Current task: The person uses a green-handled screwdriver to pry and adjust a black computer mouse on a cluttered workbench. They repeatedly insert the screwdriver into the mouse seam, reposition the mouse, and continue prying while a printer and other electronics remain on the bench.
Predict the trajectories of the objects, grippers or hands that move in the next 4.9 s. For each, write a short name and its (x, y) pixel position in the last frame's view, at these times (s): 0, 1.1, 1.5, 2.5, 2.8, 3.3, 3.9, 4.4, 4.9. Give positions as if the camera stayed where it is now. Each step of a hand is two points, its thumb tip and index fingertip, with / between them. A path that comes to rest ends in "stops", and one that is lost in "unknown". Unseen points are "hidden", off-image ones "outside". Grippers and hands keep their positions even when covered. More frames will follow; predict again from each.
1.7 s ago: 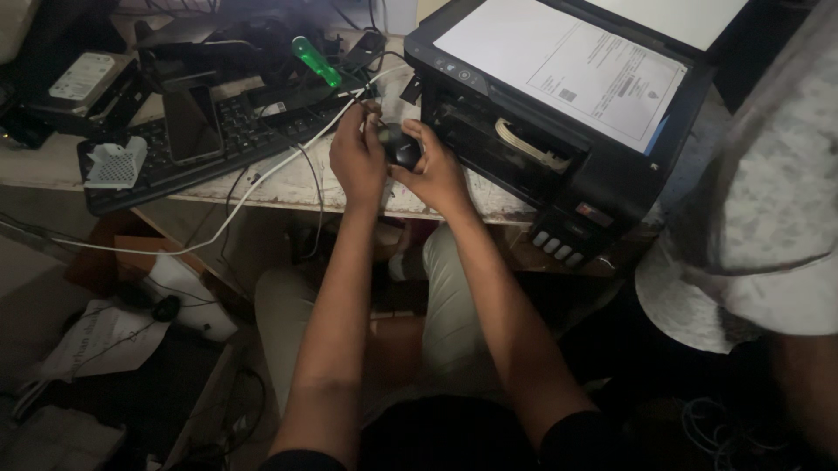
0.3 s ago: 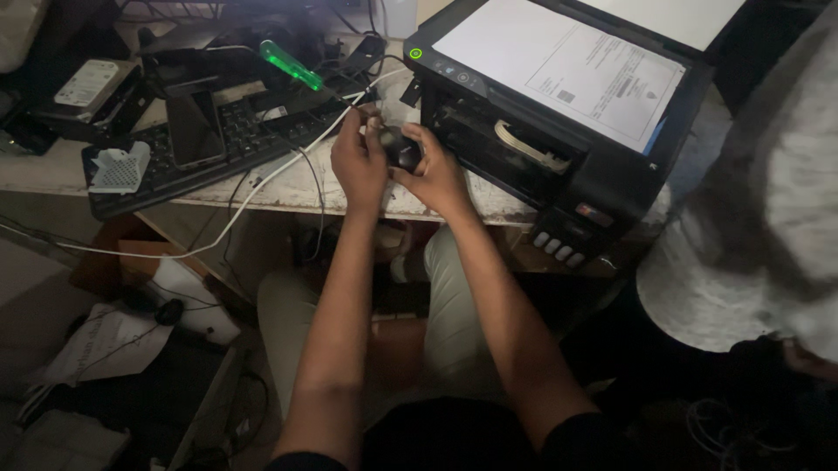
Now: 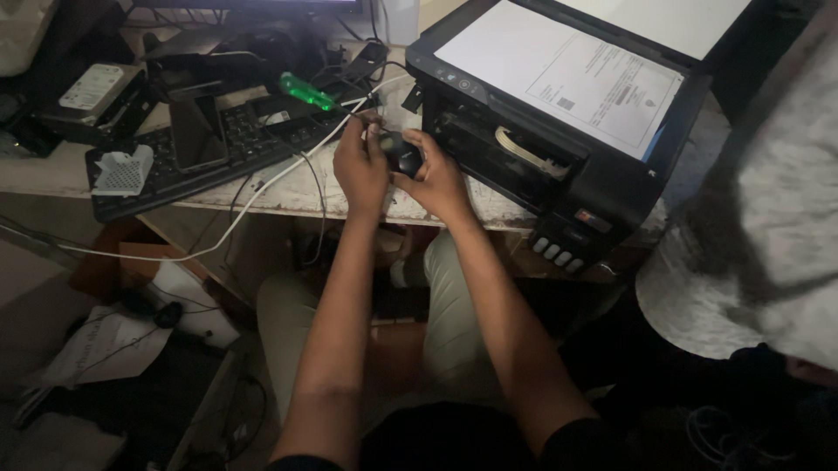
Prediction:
green-handled screwdriver: (339, 109) (334, 115) (334, 105) (320, 96) (384, 64) (370, 67) (391, 76) (404, 81) (395, 78)
left hand: (373, 125)/(375, 117) (366, 130)/(373, 118) (365, 126)/(370, 118) (364, 126)/(368, 118) (380, 125)/(384, 118) (390, 131)/(398, 128) (393, 132)/(402, 135) (391, 136)/(399, 141) (379, 126)/(390, 123)
right hand: (394, 181)/(409, 131) (394, 182)/(408, 135) (394, 180)/(408, 134) (397, 173)/(408, 136) (402, 159)/(400, 142) (406, 157)/(400, 149) (399, 175)/(400, 168) (394, 181)/(394, 180) (391, 179)/(390, 177)

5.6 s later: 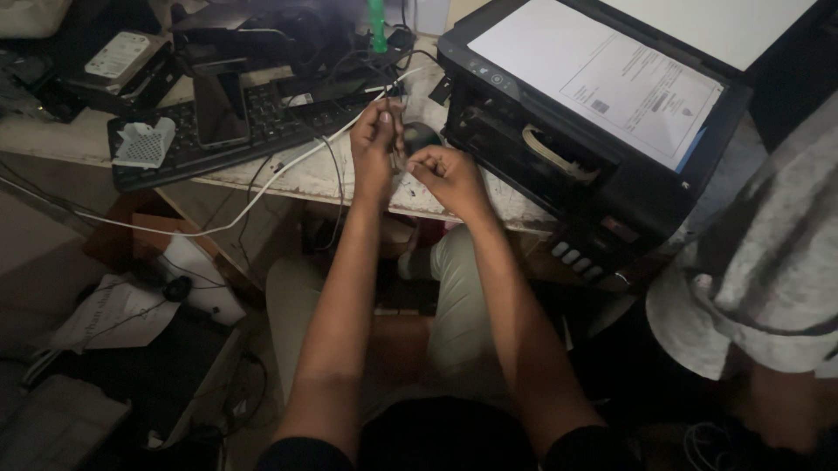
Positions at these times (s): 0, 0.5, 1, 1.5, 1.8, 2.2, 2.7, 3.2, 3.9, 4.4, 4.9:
green-handled screwdriver: (381, 60) (383, 60) (388, 68) (393, 65) (396, 66) (389, 57) (376, 54) (371, 79) (373, 91) (353, 93) (351, 102)
left hand: (388, 110)/(402, 109) (384, 111)/(401, 114) (387, 113)/(399, 120) (395, 113)/(401, 109) (397, 114)/(397, 108) (395, 114)/(397, 102) (395, 114)/(396, 99) (393, 113)/(396, 107) (399, 115)/(383, 94) (392, 112)/(374, 96) (391, 114)/(373, 97)
right hand: (411, 169)/(409, 168) (410, 168)/(408, 168) (409, 166)/(410, 167) (410, 167)/(409, 168) (410, 168)/(410, 168) (410, 167)/(410, 168) (410, 168)/(410, 157) (410, 166)/(413, 169) (409, 163)/(424, 125) (422, 149)/(413, 151) (415, 152)/(411, 155)

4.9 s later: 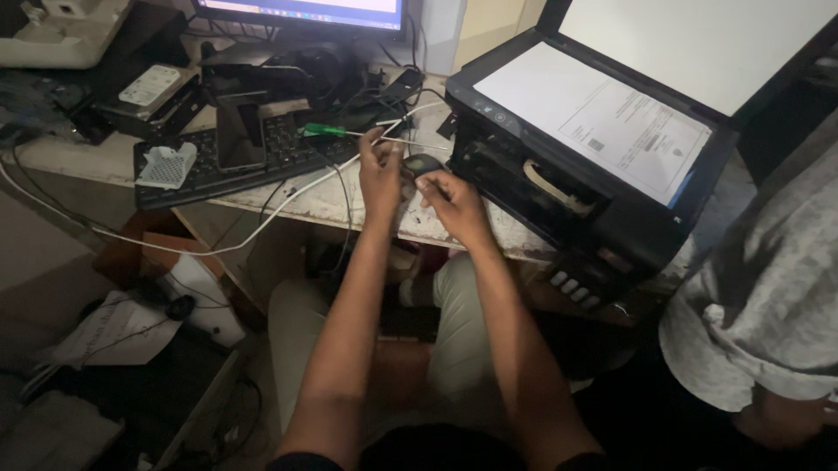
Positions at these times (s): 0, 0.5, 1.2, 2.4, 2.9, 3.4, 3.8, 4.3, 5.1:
green-handled screwdriver: (361, 135) (362, 135) (365, 135) (370, 123) (367, 115) (366, 115) (372, 122) (370, 103) (375, 108)
left hand: (399, 147)/(383, 131) (400, 144)/(403, 138) (409, 148)/(405, 140) (389, 146)/(397, 144) (385, 143)/(392, 139) (385, 143)/(392, 138) (388, 145)/(394, 139) (391, 134)/(383, 123) (397, 139)/(395, 123)
right hand: (421, 183)/(417, 185) (420, 186)/(421, 182) (422, 185)/(438, 150) (427, 180)/(426, 174) (456, 394)/(395, 385) outside outside (452, 159)/(451, 160) (416, 188)/(425, 173)

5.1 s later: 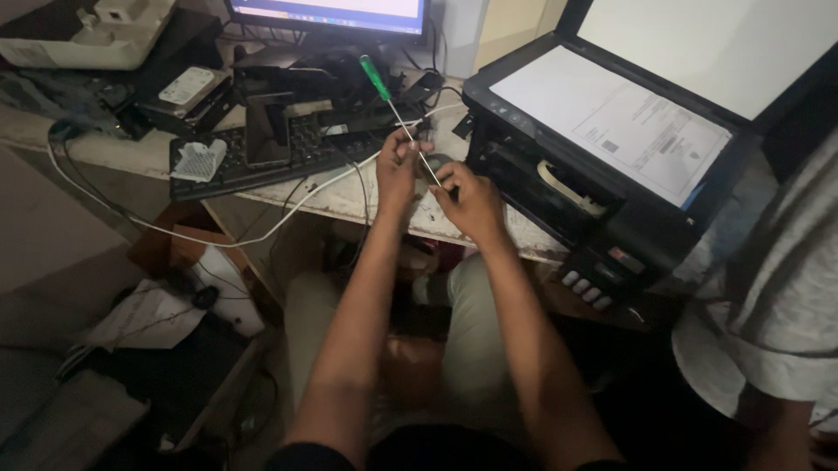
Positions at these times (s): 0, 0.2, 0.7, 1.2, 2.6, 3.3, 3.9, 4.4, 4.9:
green-handled screwdriver: (395, 113) (400, 112) (420, 113) (378, 132) (378, 154) (379, 154) (383, 153) (379, 152) (376, 151)
left hand: (416, 141)/(414, 127) (421, 146)/(418, 130) (436, 153)/(437, 141) (403, 142)/(407, 149) (404, 140)/(403, 147) (406, 140)/(407, 144) (414, 140)/(411, 143) (406, 134)/(408, 136) (399, 132)/(403, 128)
right hand: (432, 189)/(441, 174) (434, 187)/(443, 173) (443, 178)/(446, 180) (447, 172)/(451, 176) (438, 182)/(446, 182) (438, 182)/(444, 185) (438, 181)/(444, 186) (441, 178)/(445, 180) (449, 183)/(453, 185)

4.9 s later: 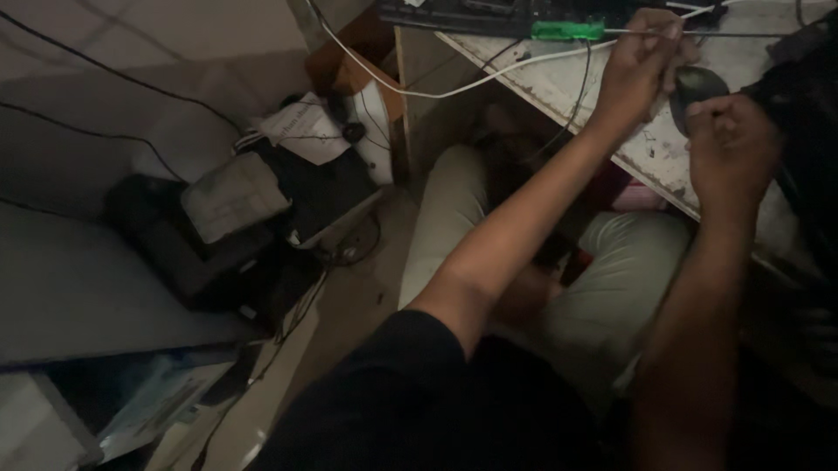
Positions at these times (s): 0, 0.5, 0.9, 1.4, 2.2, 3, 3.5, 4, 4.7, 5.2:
green-handled screwdriver: (631, 33) (619, 34) (640, 64) (642, 56) (621, 52) (623, 50) (683, 29) (662, 14) outside (761, 22)
left hand: (685, 14)/(692, 9) (653, 10)/(681, 13) (680, 26)/outside (677, 18)/outside (678, 13)/(702, 9) (669, 15)/(703, 16) (666, 22)/(686, 31) (662, 27)/(672, 22) (680, 27)/(664, 60) (678, 24)/(665, 65)
right hand: (696, 114)/(699, 119) (695, 113)/(704, 109) (690, 114)/(699, 110) (694, 114)/(701, 113) (693, 117)/(699, 113) (693, 117)/(696, 115) (698, 113)/(712, 104) (709, 115)/(745, 86) (699, 106)/(688, 113) (741, 99)/(722, 106)

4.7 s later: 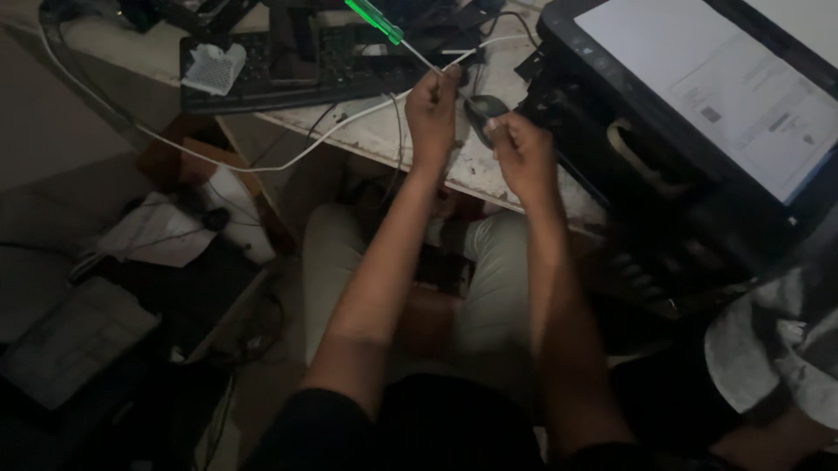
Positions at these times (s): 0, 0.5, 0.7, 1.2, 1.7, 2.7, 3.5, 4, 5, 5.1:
green-handled screwdriver: (411, 51) (503, 56) (516, 10) (541, 7) (585, 32) (554, 182) (536, 176) (544, 176) stops
right hand: (492, 124)/(488, 130) (515, 113)/(507, 120) (511, 114)/(499, 125) (533, 110)/(518, 112) (531, 109)/(512, 114) (514, 111)/(509, 96) (507, 130)/(510, 126) (504, 128)/(510, 119) stops

